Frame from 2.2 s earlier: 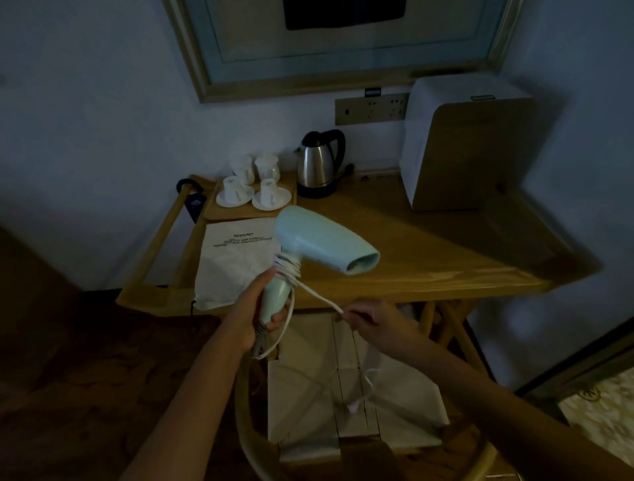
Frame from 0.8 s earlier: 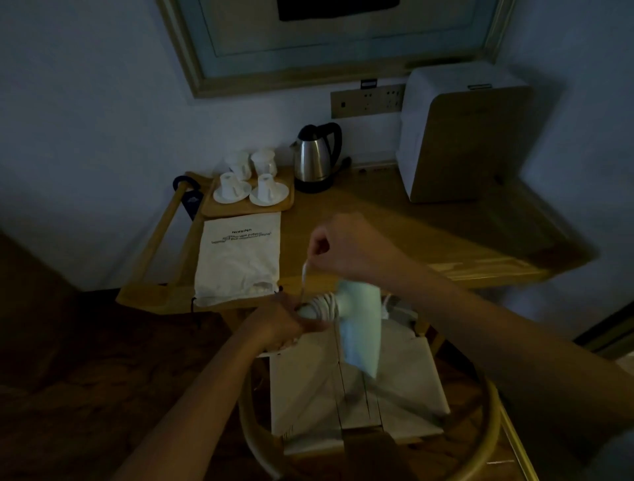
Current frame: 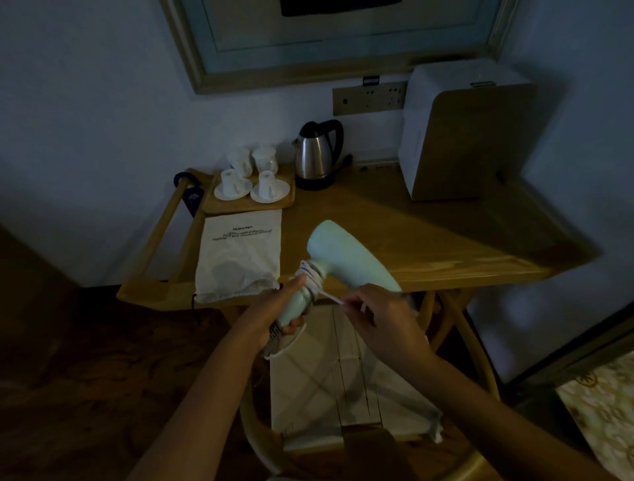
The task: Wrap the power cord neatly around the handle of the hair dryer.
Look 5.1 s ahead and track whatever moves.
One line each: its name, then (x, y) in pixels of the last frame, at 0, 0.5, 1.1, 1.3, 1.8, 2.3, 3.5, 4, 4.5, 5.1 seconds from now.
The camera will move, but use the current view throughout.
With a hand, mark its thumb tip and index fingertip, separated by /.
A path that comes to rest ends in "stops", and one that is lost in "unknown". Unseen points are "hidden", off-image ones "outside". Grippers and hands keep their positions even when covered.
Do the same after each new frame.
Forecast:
light blue hair dryer with white cord: (330, 259) (292, 223) (381, 321) (368, 311) (317, 260) (316, 234) (375, 312) (373, 320) (323, 259) (323, 254)
left hand: (307, 277)/(308, 298) (271, 250)/(290, 268) (349, 337)/(338, 324) (344, 322)/(326, 315) (302, 278)/(298, 295) (293, 262)/(303, 277) (327, 331)/(331, 313) (345, 329)/(325, 336) (301, 297)/(309, 298) (304, 288)/(311, 304)
right hand: (344, 305)/(340, 303) (372, 343)/(365, 353) (362, 228)/(362, 234) (339, 229)/(339, 231) (350, 303)/(343, 290) (327, 331)/(311, 320) (378, 269)/(381, 273) (318, 248)/(324, 245) (354, 311)/(355, 310) (355, 330)/(346, 332)

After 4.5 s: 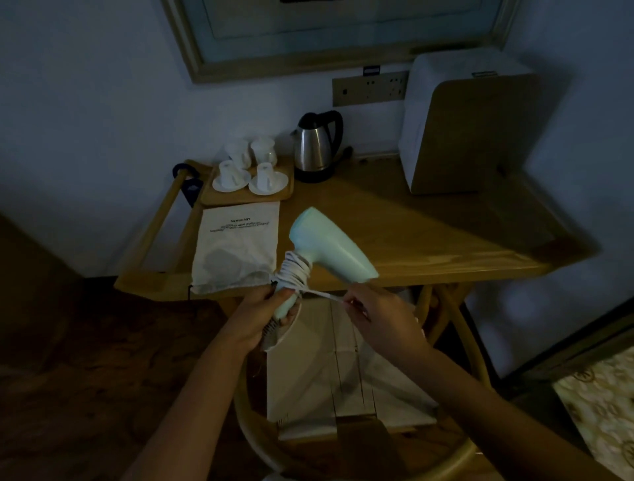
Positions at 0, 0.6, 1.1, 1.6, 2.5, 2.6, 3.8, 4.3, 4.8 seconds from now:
light blue hair dryer with white cord: (315, 251) (315, 246) (298, 226) (384, 324) (337, 252) (346, 249) (383, 238) (340, 234) (312, 250)
left hand: (292, 289)/(301, 290) (295, 280)/(302, 296) (274, 266)/(287, 275) (329, 350)/(336, 324) (314, 291)/(315, 300) (321, 284)/(322, 302) (347, 278)/(355, 272) (341, 286)/(339, 271) (324, 296)/(317, 285)
right hand: (344, 304)/(345, 303) (345, 323)/(336, 325) (368, 321)/(364, 335) (386, 275)/(383, 274) (343, 288)/(348, 294) (346, 291)/(353, 301) (346, 292)/(343, 284) (370, 303)/(364, 288) (365, 316)/(353, 318)

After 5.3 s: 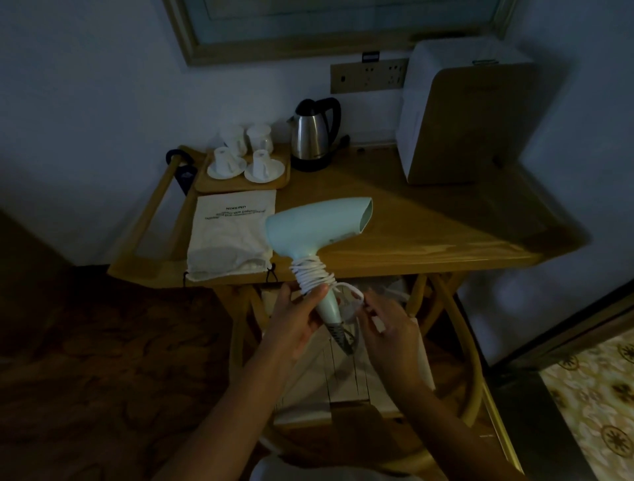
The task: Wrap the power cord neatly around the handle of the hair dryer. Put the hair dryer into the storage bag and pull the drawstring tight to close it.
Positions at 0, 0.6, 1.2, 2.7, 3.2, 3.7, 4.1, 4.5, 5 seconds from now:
light blue hair dryer with white cord: (307, 240) (300, 238) (327, 243) (334, 264) (311, 238) (314, 240) (369, 244) (384, 247) (339, 270)
white drawstring storage bag: (230, 234) (230, 234) (230, 234) (230, 234) (234, 227) (240, 236) (309, 228) (333, 222) (333, 226)
left hand: (323, 284)/(315, 269) (318, 279)/(320, 268) (336, 288)/(343, 275) (332, 300)/(344, 303) (253, 256)/(247, 240) (270, 266)/(264, 249) (346, 260)/(335, 238) (347, 257)/(339, 239) (297, 256)/(298, 251)
right hand: (359, 307)/(357, 295) (351, 306)/(344, 280) (385, 283)/(382, 277) (345, 315)/(341, 280) (317, 282)/(313, 250) (317, 278)/(317, 248) (369, 286)/(372, 253) (384, 291)/(388, 255) (364, 304)/(353, 271)

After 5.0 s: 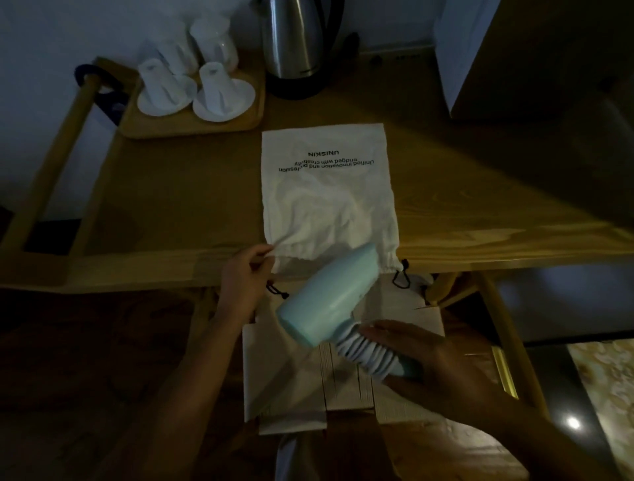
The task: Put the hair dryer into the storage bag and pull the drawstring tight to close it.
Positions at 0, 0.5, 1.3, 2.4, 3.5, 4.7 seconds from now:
light blue hair dryer with white cord: (335, 309) (296, 335) (326, 255) hidden hidden hidden
white drawstring storage bag: (329, 198) (328, 203) (332, 193) (325, 192) (325, 188) (335, 181)
left hand: (270, 255)/(272, 244) (278, 248)/(283, 241) (287, 258)/(291, 247) (316, 291)/(308, 246) (303, 271)/(289, 272) (301, 238)/(296, 248)
right hand: (377, 376)/(360, 317) (346, 373)/(318, 321) (317, 273)/(333, 243) (344, 290)/(374, 231) (345, 262)/(367, 234) (359, 267)/(367, 251)

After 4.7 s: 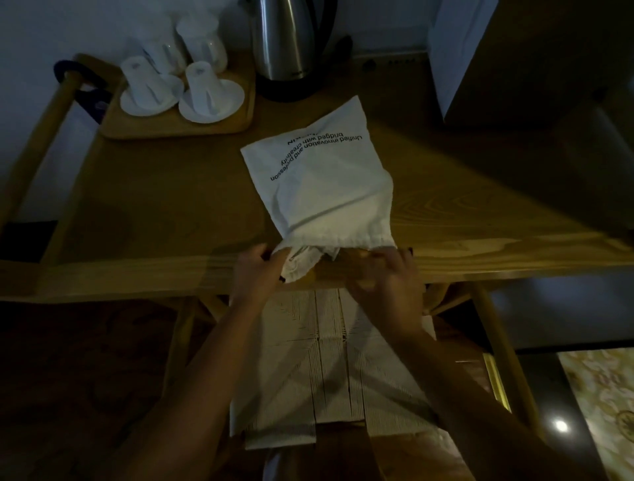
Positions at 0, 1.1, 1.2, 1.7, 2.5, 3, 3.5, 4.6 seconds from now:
white drawstring storage bag: (325, 188) (317, 190) (316, 196) (320, 204) (323, 213) (324, 214) (324, 217) (326, 220)
left hand: (289, 247)/(284, 257) (302, 281)/(305, 279) (297, 290)/(300, 289) (266, 287)/(265, 287) (236, 318)/(235, 308) (275, 284)/(287, 295) (233, 292)/(239, 299) (234, 235)/(238, 239)
right hand: (350, 278)/(359, 261) (336, 243)/(332, 227) (340, 248)/(336, 231) (387, 278)/(391, 266) (437, 338)/(436, 323) (372, 287)/(369, 297) (421, 284)/(426, 294) (420, 232)/(423, 234)

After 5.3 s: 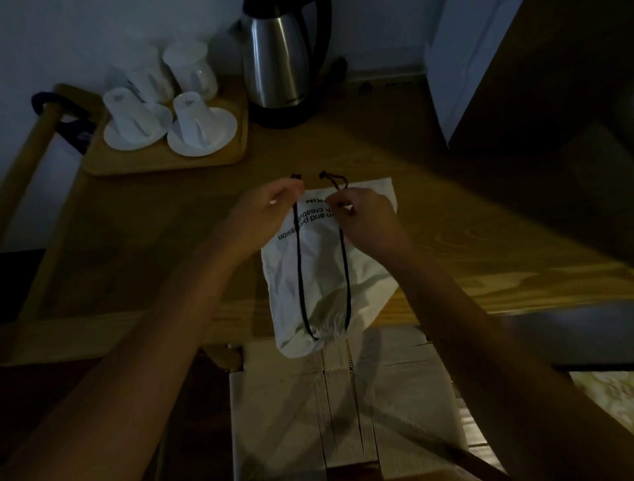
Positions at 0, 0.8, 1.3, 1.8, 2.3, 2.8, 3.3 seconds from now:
white drawstring storage bag: (325, 263) (327, 249) (368, 246) (546, 218) (565, 219) (563, 211) (567, 207)
left hand: (295, 186)/(308, 180) (256, 277)/(240, 250) (290, 282)/(275, 254) (353, 272)/(332, 239) (353, 271)/(331, 240) (357, 273)/(330, 241) (351, 273)/(330, 241)
right hand: (337, 203)/(326, 197) (277, 287)/(305, 240) (345, 302)/(354, 255) (505, 255)/(531, 208) (532, 248)/(553, 206) (518, 248)/(545, 204) (522, 241)/(546, 194)

